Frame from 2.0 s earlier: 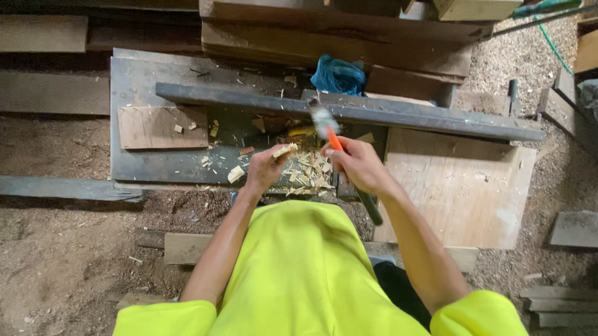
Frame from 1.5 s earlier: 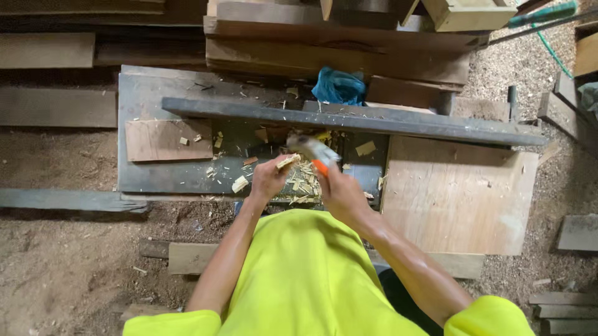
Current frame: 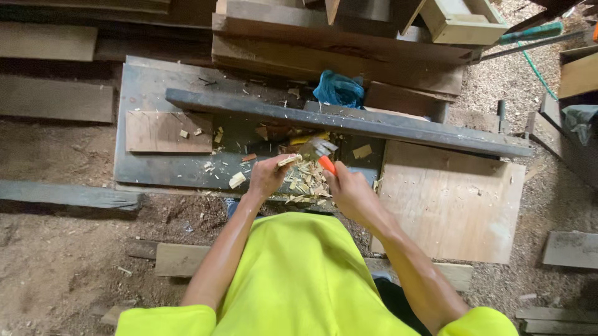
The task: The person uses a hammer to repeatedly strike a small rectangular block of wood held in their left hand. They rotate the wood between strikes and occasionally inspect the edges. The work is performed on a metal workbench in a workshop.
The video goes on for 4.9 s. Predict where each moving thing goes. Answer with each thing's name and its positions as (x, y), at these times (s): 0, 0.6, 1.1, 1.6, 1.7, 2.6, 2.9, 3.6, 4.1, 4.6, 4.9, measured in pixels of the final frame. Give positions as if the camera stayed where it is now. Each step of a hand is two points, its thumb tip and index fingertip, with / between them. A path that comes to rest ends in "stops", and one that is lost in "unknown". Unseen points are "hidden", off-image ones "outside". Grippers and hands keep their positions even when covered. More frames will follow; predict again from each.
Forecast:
claw hammer with orange and black handle: (332, 171) (318, 173) (317, 178) (326, 178) (325, 182) (330, 176) (338, 169) (330, 185) (331, 184) (326, 172) (327, 165)
small rectangular wood block: (288, 161) (287, 161) (288, 162) (288, 158) (288, 158) (288, 157) (290, 158) (292, 154) (283, 154) (285, 153) (285, 146)
left hand: (292, 163)/(294, 153) (291, 161)/(292, 157) (293, 162)/(294, 154) (292, 160)/(295, 152) (292, 160)/(295, 154) (292, 161)/(293, 152) (292, 162)/(293, 152) (293, 157)/(293, 149) (277, 162)/(277, 153) stops
right hand: (329, 172)/(333, 175) (312, 173)/(317, 171) (311, 174)/(318, 172) (319, 180)/(324, 179) (320, 179)/(325, 181) (323, 174)/(327, 175) (332, 169)/(334, 172) (326, 187)/(332, 192) (326, 184)/(332, 189) (315, 170)/(317, 165) (320, 169)/(327, 169)

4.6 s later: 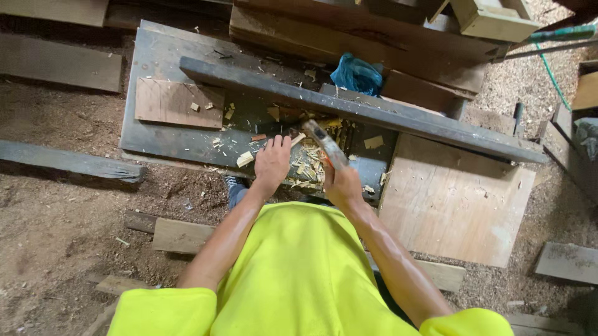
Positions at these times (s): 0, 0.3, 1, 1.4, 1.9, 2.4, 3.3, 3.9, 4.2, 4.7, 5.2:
claw hammer with orange and black handle: (334, 164) (335, 158) (329, 161) (328, 157) (329, 149) (331, 152) (328, 147) (333, 145) (324, 163) (327, 162) (334, 157)
right hand: (323, 162)/(325, 157) (327, 162)/(334, 162) (319, 157)/(322, 158) (318, 156)/(321, 155) (319, 150)/(324, 151) (322, 152)/(324, 150) (324, 144)/(327, 143) (326, 147)/(326, 146) (319, 158)/(324, 155) (319, 158)/(325, 157) (324, 153)/(325, 155)

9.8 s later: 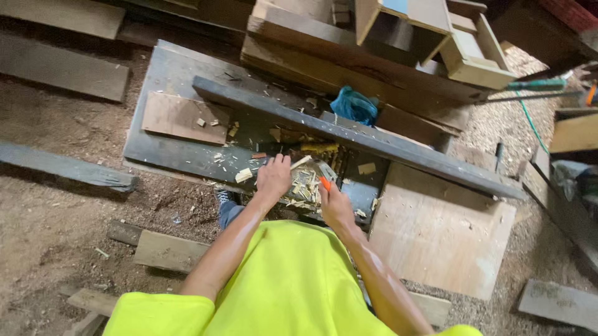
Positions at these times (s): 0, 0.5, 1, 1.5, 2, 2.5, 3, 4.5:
claw hammer with orange and black handle: (328, 187) (330, 182) (332, 180) (328, 177) (336, 173) (344, 169) (336, 172) (335, 184)
right hand: (320, 183)/(323, 187) (321, 179)/(322, 177) (326, 178)/(324, 185) (323, 173)/(323, 176) (331, 172)/(327, 179) (333, 168)/(332, 179) (326, 178)/(323, 190) (321, 188)/(325, 190)

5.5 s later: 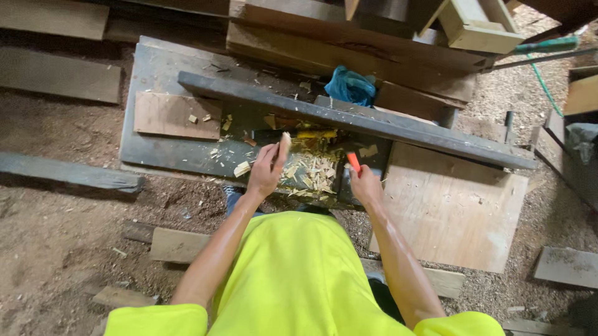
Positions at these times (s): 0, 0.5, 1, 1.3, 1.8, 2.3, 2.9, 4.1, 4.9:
claw hammer with orange and black handle: (357, 168) (365, 161) (407, 153) (407, 153) (407, 153) (399, 182) (428, 162) (399, 183) (384, 189)
small rectangular wood block: (282, 150) (248, 155) (265, 148) (265, 148) (280, 155) (313, 168) (310, 178) stops
left hand: (283, 157)/(277, 145) (290, 161)/(278, 139) (306, 160)/(301, 136) (300, 158)/(302, 140) (285, 166)/(284, 146) (314, 184)/(313, 148) (320, 179)/(309, 169) (314, 178)/(310, 167) (315, 181)/(311, 168)
right hand: (352, 167)/(359, 172) (357, 165)/(365, 165) (304, 165)/(327, 147) (302, 157)/(320, 152) (318, 160)/(325, 155) (363, 179)/(379, 175) (358, 186)/(360, 181) (342, 208)/(344, 206) (340, 205)/(343, 197)

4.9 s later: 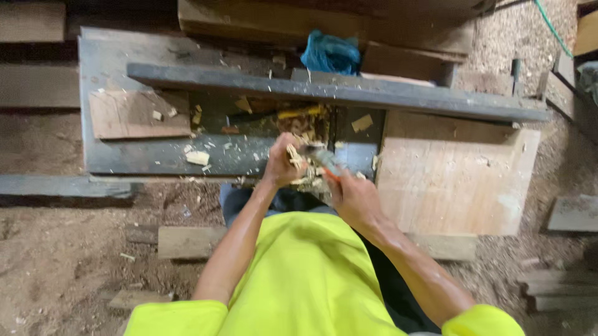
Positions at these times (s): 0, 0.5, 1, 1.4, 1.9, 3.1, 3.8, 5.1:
claw hammer with orange and black handle: (336, 177) (332, 175) (332, 181) (323, 182) (317, 183) (313, 196) (311, 183) (319, 175)
small rectangular wood block: (295, 157) (294, 156) (291, 160) (292, 160) (290, 162) (287, 164) (279, 157) (281, 163)
left hand: (302, 159)/(294, 145) (302, 159)/(298, 145) (303, 162)/(298, 146) (299, 160)/(294, 146) (296, 159)/(294, 146) (293, 164)/(291, 150) (288, 160)/(283, 150) (265, 146)/(277, 147)
right hand: (329, 182)/(332, 172) (323, 179)/(327, 170) (321, 180)/(323, 171) (317, 175)/(324, 170) (320, 175)/(325, 165) (316, 182)/(319, 173) (319, 177)/(325, 170) (296, 176)/(302, 161)

